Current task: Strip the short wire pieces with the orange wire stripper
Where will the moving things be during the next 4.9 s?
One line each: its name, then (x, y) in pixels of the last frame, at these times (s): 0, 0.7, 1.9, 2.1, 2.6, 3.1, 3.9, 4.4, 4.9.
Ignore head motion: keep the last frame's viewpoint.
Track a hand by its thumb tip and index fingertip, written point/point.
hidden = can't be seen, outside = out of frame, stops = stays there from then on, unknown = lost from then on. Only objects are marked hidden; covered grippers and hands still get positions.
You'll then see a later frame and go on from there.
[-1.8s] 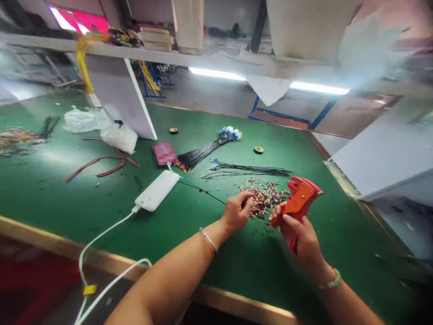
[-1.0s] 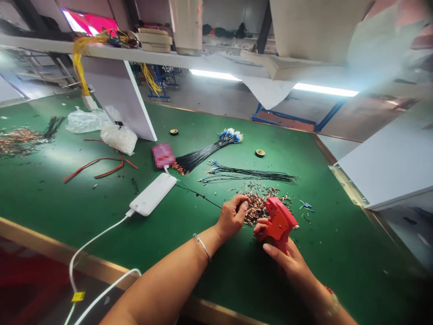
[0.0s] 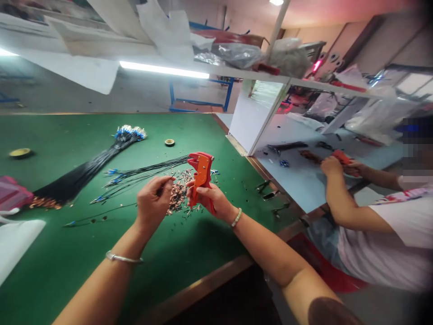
orange wire stripper: (201, 179) (198, 182) (198, 187) (196, 187) (193, 186) (202, 185) (196, 191) stops
black wire with blue connector: (116, 209) (121, 213) (119, 221) (117, 222) (119, 223) (110, 219) (118, 213) stops
left hand: (172, 181)/(174, 181) (182, 193)/(184, 188) (184, 198)/(185, 204) (184, 197)/(185, 203) (183, 196)/(185, 199) (163, 185)/(166, 180) (173, 189)/(176, 189) stops
right hand: (197, 188)/(189, 185) (196, 196)/(186, 194) (188, 204)/(188, 203) (187, 203)/(188, 206) (184, 203)/(194, 207) (199, 196)/(191, 192) (191, 203)/(185, 205) (195, 198)/(186, 208) (194, 200)/(188, 210)

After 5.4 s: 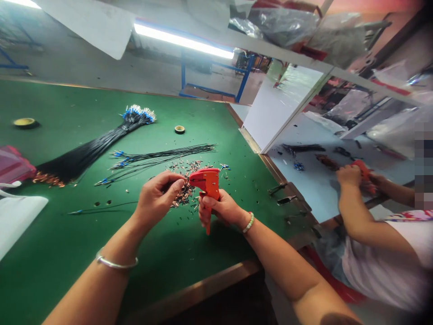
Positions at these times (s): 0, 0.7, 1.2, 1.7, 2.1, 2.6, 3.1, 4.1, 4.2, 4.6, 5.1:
orange wire stripper: (210, 189) (210, 186) (189, 238) (197, 231) (197, 231) (197, 231) (196, 231) (212, 184) stops
black wire with blue connector: (124, 204) (128, 207) (159, 203) (182, 200) (140, 207) (129, 205) (114, 208) (126, 208) stops
right hand: (202, 199)/(203, 208) (208, 195)/(197, 197) (202, 243)/(197, 228) (200, 192)/(200, 191) (207, 186)/(207, 195) (214, 176)/(216, 180) (210, 233)/(209, 218) (217, 201)/(199, 200) (218, 199)/(199, 200) (218, 197)/(202, 202) (214, 197)/(204, 203)

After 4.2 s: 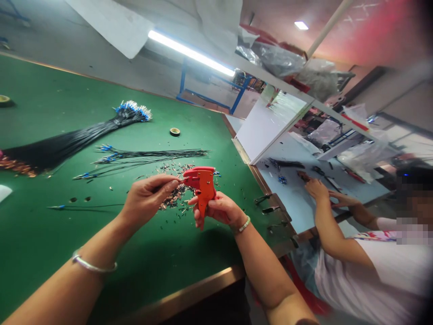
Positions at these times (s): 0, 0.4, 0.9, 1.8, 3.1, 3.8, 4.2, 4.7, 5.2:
orange wire stripper: (205, 188) (205, 188) (202, 186) (206, 185) (201, 187) (187, 239) (189, 235) stops
black wire with blue connector: (112, 205) (112, 205) (110, 205) (108, 202) (109, 188) (103, 187) (124, 191) (121, 193) (121, 195)
left hand: (180, 183)/(180, 183) (180, 185)/(180, 183) (176, 180)/(178, 182) (175, 181)/(178, 182) (175, 184)/(177, 187) (176, 186)/(180, 183) (188, 199)/(190, 199) (187, 199)/(190, 200) (184, 199)/(189, 199)
right hand: (209, 203)/(190, 204) (210, 201)/(192, 206) (206, 200)/(194, 207) (214, 193)/(191, 194) (205, 197)/(192, 202) (191, 244)/(191, 227) (198, 196)/(196, 200) (194, 200)/(194, 204) (196, 196)/(196, 200)

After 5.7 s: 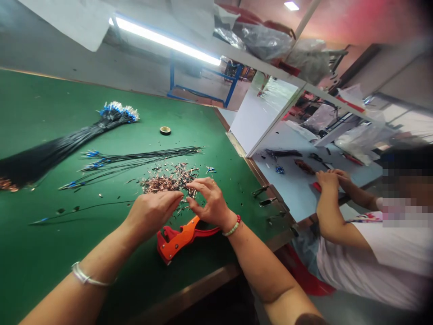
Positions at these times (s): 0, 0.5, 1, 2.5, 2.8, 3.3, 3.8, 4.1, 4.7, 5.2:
orange wire stripper: (185, 237) (185, 237) (185, 237) (185, 237) (185, 237) (185, 237) (186, 236) (195, 234) (183, 174) (180, 178)
black wire with blue connector: (106, 204) (110, 204) (115, 204) (114, 208) (105, 207) (100, 207) (80, 212) (73, 213) (72, 210) (84, 211)
left hand: (181, 199)/(181, 197) (183, 201)/(183, 202) (184, 200)/(185, 202) (184, 202)/(183, 206) (174, 193)/(174, 193) (169, 188)/(170, 185) (158, 181)/(160, 174) (156, 180)/(157, 177) (155, 180)/(159, 178) (167, 186)/(170, 185)
right hand: (188, 197)/(186, 188) (188, 199)/(188, 201) (190, 195)/(190, 200) (190, 197)/(192, 201) (208, 183)/(206, 187) (198, 186)/(197, 185) (205, 238)/(192, 218) (212, 241)/(201, 220) (180, 186)/(171, 181) (177, 196)/(170, 190)

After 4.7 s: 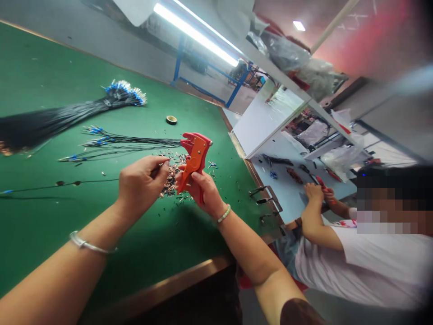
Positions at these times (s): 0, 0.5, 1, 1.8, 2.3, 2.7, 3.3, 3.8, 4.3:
orange wire stripper: (196, 162) (191, 167) (193, 166) (192, 166) (205, 164) (198, 174) (198, 175) (197, 175) (201, 171)
black wire with blue connector: (85, 181) (96, 184) (95, 186) (96, 188) (91, 191) (98, 189) (98, 186) (98, 186) (103, 186)
left hand: (167, 164)/(169, 164) (178, 173)/(179, 172) (182, 175)/(179, 181) (181, 175)/(180, 180) (172, 165)/(175, 163) (173, 166)/(176, 167) (173, 167)/(176, 172) (174, 166)/(175, 171) (172, 164)/(173, 170)
right hand: (192, 173)/(180, 169) (187, 183)/(177, 177) (188, 184)/(181, 178) (187, 183)/(186, 187) (201, 175)/(191, 170) (196, 187)/(182, 185) (193, 187)/(182, 191) (187, 187)/(178, 189) (189, 181)/(186, 182)

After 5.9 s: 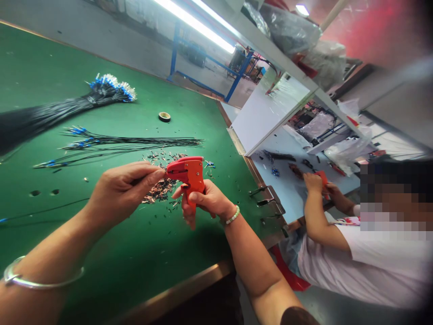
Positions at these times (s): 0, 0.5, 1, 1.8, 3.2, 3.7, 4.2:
orange wire stripper: (193, 181) (190, 178) (205, 172) (174, 234) stops
black wire with blue connector: (74, 202) (75, 203) (67, 198) (109, 192) (100, 194) (105, 195) (67, 196)
left hand: (162, 175)/(163, 183) (157, 168)/(161, 181) (154, 166)/(157, 172) (176, 187)/(176, 192) (174, 187)/(169, 195) (177, 189)/(170, 198) (146, 164)/(143, 163)
right hand: (188, 195)/(175, 196) (178, 193)/(174, 189) (197, 184)/(184, 178) (184, 183)/(184, 186) (187, 184)/(181, 183) (189, 184)/(187, 188) (210, 167)/(207, 173)

